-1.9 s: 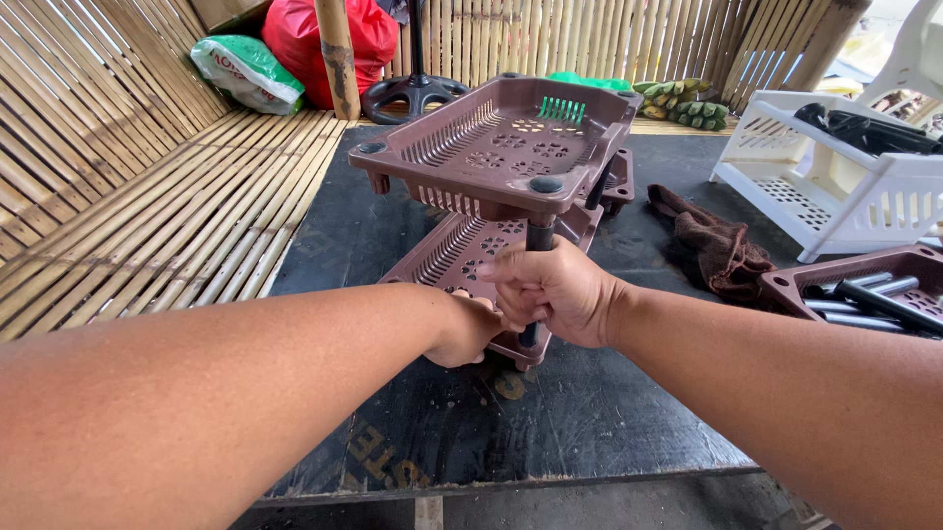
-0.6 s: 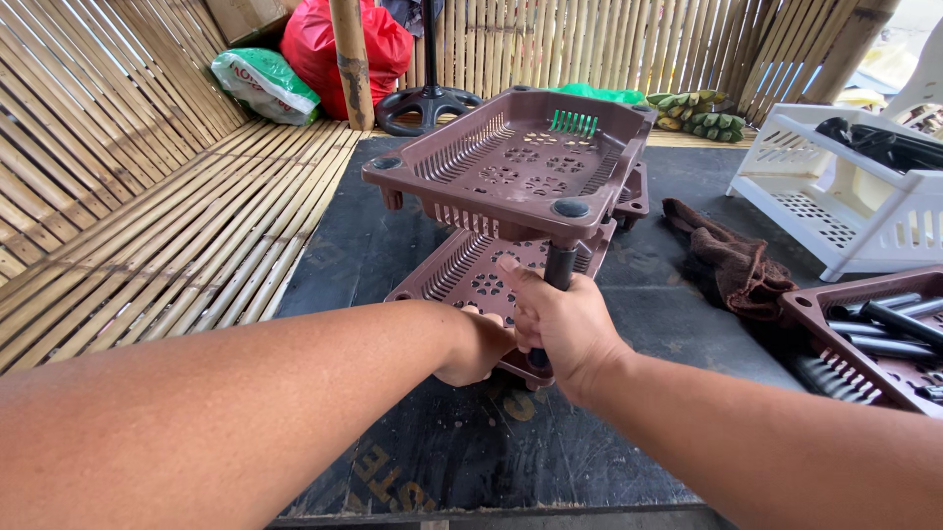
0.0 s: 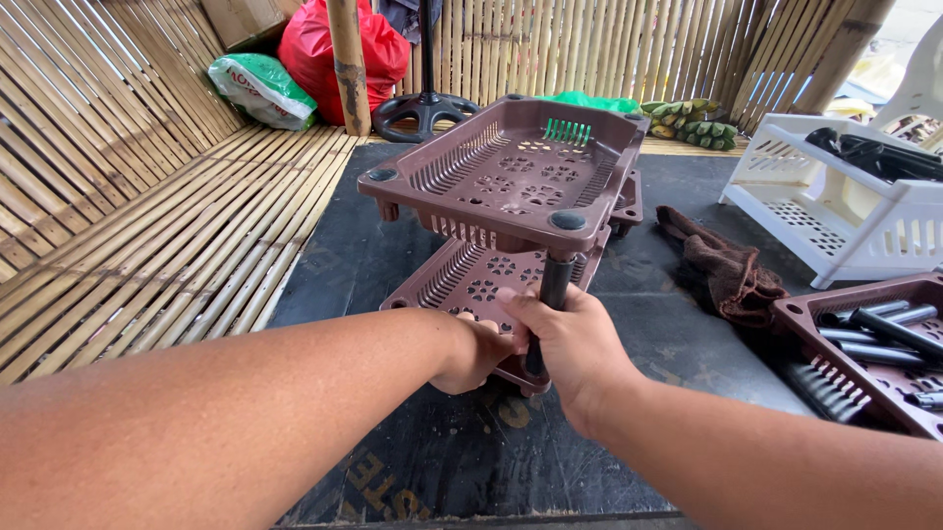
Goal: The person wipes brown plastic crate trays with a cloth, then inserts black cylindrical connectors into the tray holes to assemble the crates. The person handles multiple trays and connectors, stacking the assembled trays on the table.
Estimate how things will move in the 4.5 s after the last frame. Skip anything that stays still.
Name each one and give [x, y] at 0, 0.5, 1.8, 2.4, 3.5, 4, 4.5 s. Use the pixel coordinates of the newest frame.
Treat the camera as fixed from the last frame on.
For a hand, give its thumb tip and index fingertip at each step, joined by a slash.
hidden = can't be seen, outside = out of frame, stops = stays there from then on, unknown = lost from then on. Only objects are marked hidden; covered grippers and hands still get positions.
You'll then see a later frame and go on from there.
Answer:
brown plastic tray with capped corners: [516, 169] [516, 169] [516, 169] [501, 112] [551, 112] [531, 111] [526, 151]
brown plastic tray with open corner holes: [494, 291] [494, 289] [498, 288] [502, 243] [517, 270] stops
black cylindrical connector: [547, 315] [546, 314] [547, 311] [571, 204] [630, 236] [654, 232] [672, 305]
black cylindrical connector: [612, 212] [612, 212] [612, 212] [600, 147] hidden hidden hidden
left hand: [461, 370]/[511, 360] [459, 374]/[496, 370] [460, 376]/[476, 380] [516, 316]/[529, 300] [642, 129]/[612, 79] [601, 135]/[557, 130] [562, 244]/[566, 222]
right hand: [511, 294]/[523, 315] [500, 291]/[531, 317] [495, 325]/[545, 326] [526, 171]/[574, 217] [603, 179]/[592, 190] [619, 175]/[596, 183] [620, 276]/[604, 265]

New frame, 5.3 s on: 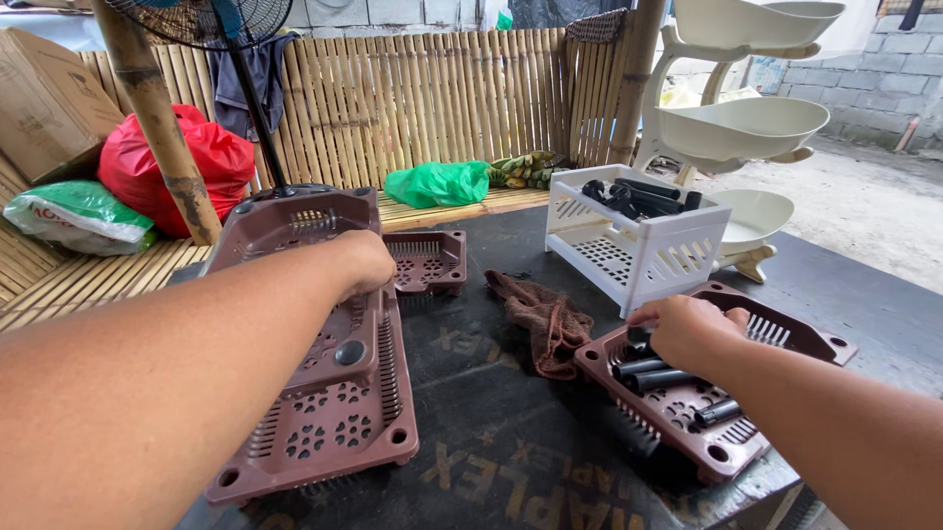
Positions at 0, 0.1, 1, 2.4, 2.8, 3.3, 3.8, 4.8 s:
brown plastic tray with capped corners: [299, 280] [308, 279] [331, 286] [344, 226] [302, 320] [364, 315] stops
brown plastic tray with open corner holes: [324, 390] [324, 390] [339, 391] [398, 370] [398, 370] [419, 342] [424, 342] [414, 359]
black cylindrical connector: hidden hidden [424, 373] [500, 335] [497, 338] [514, 260] [528, 240] [543, 259]
left hand: [382, 277]/[377, 277] [390, 277]/[383, 277] [399, 340]/[388, 313] [479, 247]/[462, 229] [419, 345]/[410, 326] [488, 384]/[485, 315] [482, 381]/[488, 349] [483, 401]/[491, 370]
right hand: [664, 340]/[630, 326] [645, 330]/[630, 311] [447, 368]/[400, 345] [512, 184]/[497, 227] [507, 347]/[480, 317] [503, 234]/[500, 262] [492, 213]/[514, 251] [505, 211]/[546, 257]

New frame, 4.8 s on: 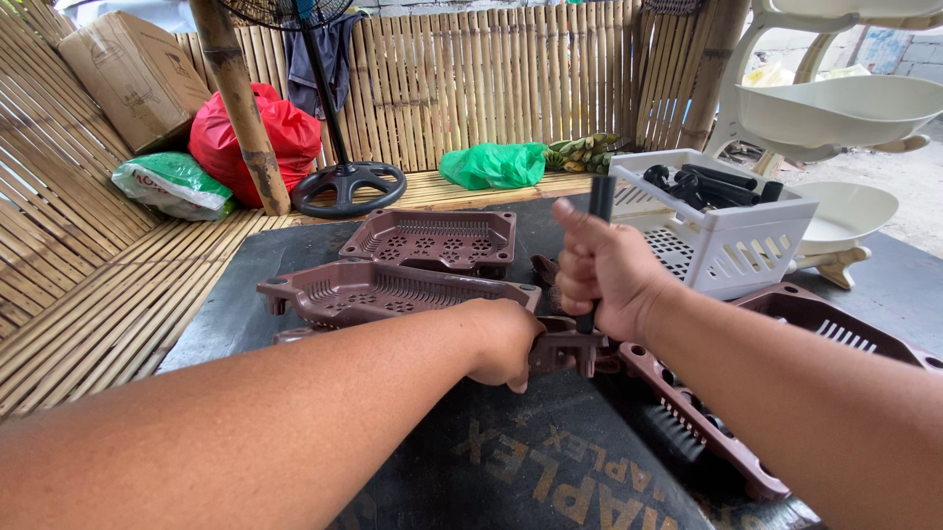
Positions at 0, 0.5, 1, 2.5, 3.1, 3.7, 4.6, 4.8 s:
brown plastic tray with capped corners: [398, 297] [398, 297] [413, 305] [418, 301] [383, 273] [333, 262] [338, 261] [345, 257]
brown plastic tray with open corner holes: [454, 342] [434, 349] [442, 371] stops
black cylindrical connector: [594, 250] [614, 264] [711, 344] hidden hidden hidden hidden hidden
brown cloth: [567, 302] [567, 302] [567, 302] [568, 233] [384, 232] [351, 297] [410, 285] [357, 310]
left hand: [520, 390]/[530, 359] [514, 410]/[521, 355] [510, 302]/[509, 300] [368, 314]/[378, 325] [352, 222]/[351, 227] [316, 226]/[334, 240] [289, 210]/[312, 222] [296, 203]/[312, 218]
right hand: [556, 196]/[597, 248] [581, 249]/[590, 272] [736, 341]/[732, 301] [563, 235]/[579, 197] [386, 240]/[383, 202] [385, 317]/[375, 318] [419, 286]/[432, 285] [336, 358]/[350, 302]

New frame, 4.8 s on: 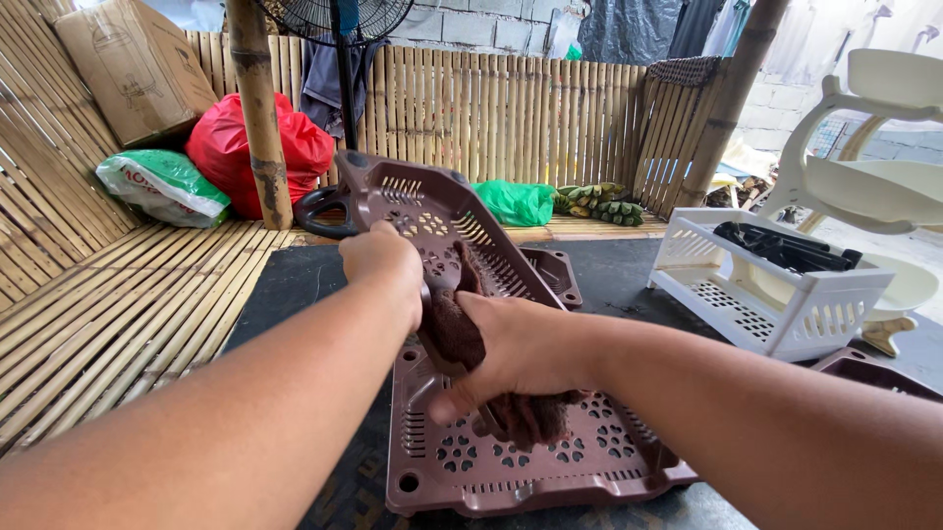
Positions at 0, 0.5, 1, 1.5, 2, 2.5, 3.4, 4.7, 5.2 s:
brown plastic tray with capped corners: [449, 287] [511, 207] [468, 233] [494, 254] [510, 274] [478, 262] [465, 273] [499, 271] [405, 233]
brown cloth: [494, 353] [634, 261] [534, 239] [552, 279] [566, 250] [473, 179] [498, 238] [506, 297] [467, 393]
left hand: [381, 220]/[384, 238] [391, 208]/[448, 254] [427, 171]/[432, 206] [489, 185]/[491, 215] [506, 194]/[510, 219] [449, 169]/[468, 189] [468, 156]/[481, 224] [443, 186]/[453, 216] [351, 290]/[333, 268]
right hand: [453, 409]/[450, 339] [609, 207]/[570, 217] [531, 202]/[519, 191] [535, 220]/[516, 237] [551, 180]/[532, 192] [466, 210]/[461, 206] [475, 229]/[478, 219] [558, 264]/[510, 251] [424, 321]/[409, 347]

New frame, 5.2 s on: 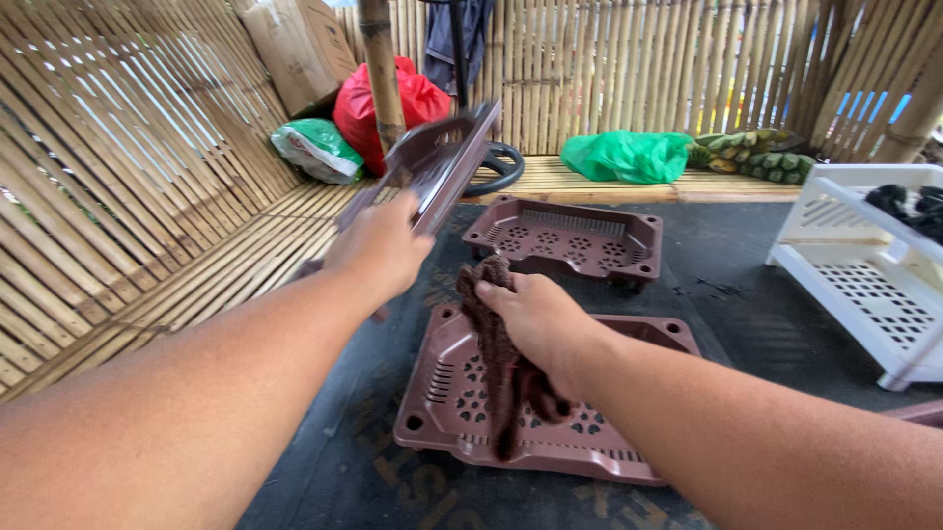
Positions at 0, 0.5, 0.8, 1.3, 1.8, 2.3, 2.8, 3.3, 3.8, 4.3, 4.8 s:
brown plastic tray with capped corners: [413, 199] [370, 311] stops
brown plastic tray with open corner holes: [548, 395] [548, 395] [565, 395] [573, 366] [605, 343] [597, 331] [594, 280] [606, 286] [625, 284] [604, 291] [588, 298]
brown cloth: [504, 353] [631, 363] [625, 368] [525, 313] [483, 282] [647, 337] [506, 309] [578, 309] [655, 339] [663, 326] [611, 358]
left hand: [421, 247]/[410, 227] [426, 334]/[397, 317] [435, 359]/[413, 350] [465, 327]/[445, 276] [472, 318]/[436, 248] [479, 313]/[460, 241] [471, 272]/[451, 190] [484, 274]/[470, 185] [506, 268]/[488, 172] [495, 280]/[481, 185] [474, 290]/[449, 202]
right hand: [478, 282]/[465, 304] [600, 313]/[615, 301] [590, 327]/[604, 300] [529, 352]/[523, 340] [478, 344]/[462, 328] [617, 342]/[624, 340] [541, 356]/[520, 345] [584, 331]/[579, 328] [676, 367]/[651, 355] [672, 362]/[673, 349] [605, 291]/[597, 283]

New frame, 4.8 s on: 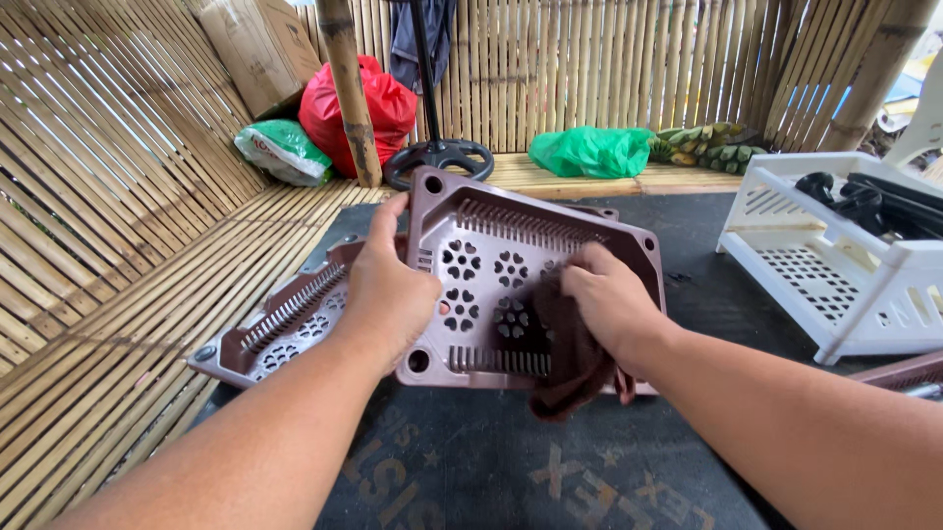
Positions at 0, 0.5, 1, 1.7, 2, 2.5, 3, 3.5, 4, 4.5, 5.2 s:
brown plastic tray with capped corners: [302, 318] [302, 318] [302, 318] [302, 318] [302, 318] [392, 197] [537, 183] [335, 227] [316, 321] stops
brown plastic tray with open corner holes: [530, 290] [545, 294] [550, 290] [559, 338] [573, 371] stops
brown cloth: [572, 346] [493, 239] [623, 282] [601, 254] [573, 290] [525, 252] [611, 186] [526, 332] [565, 363] stops
left hand: [431, 286]/[404, 199] [451, 273]/[437, 189] [448, 284]/[421, 215] [443, 326]/[434, 287] [376, 341]/[356, 317] [386, 226]/[374, 227] [459, 100]/[462, 117] [377, 240]/[357, 239] [307, 184]/[375, 198] [451, 261]/[437, 215] [475, 306]/[488, 240]
right hand: [563, 281]/[557, 273] [514, 287]/[481, 243] [622, 245]/[616, 231] [624, 254]/[586, 206] [585, 274]/[555, 219] [531, 211]/[529, 182] [595, 159]/[595, 130] [527, 275]/[504, 262] [391, 265]/[365, 215] [515, 140]/[462, 158] [537, 185]/[494, 208]

